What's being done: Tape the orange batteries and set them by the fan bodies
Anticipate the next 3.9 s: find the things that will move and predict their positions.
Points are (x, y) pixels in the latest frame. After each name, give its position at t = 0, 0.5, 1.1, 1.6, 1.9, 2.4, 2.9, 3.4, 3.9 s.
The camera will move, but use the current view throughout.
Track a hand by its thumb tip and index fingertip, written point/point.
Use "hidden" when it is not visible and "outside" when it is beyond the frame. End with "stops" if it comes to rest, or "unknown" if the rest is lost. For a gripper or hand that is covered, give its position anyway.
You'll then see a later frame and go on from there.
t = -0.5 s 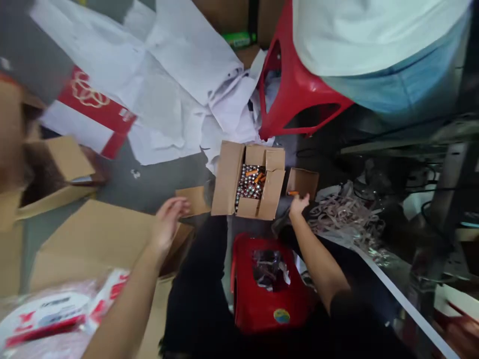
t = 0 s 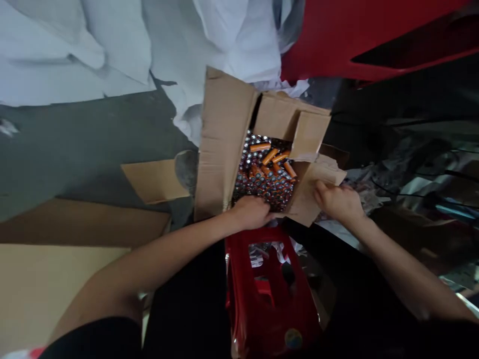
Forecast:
right hand: (311, 190)/(315, 190) (255, 193)/(258, 173) (266, 169)/(263, 161) (271, 155)/(267, 148) (266, 185)/(268, 167) (275, 185)/(265, 163) (271, 184)/(263, 163) (273, 183)/(264, 162) (273, 189)/(269, 169)

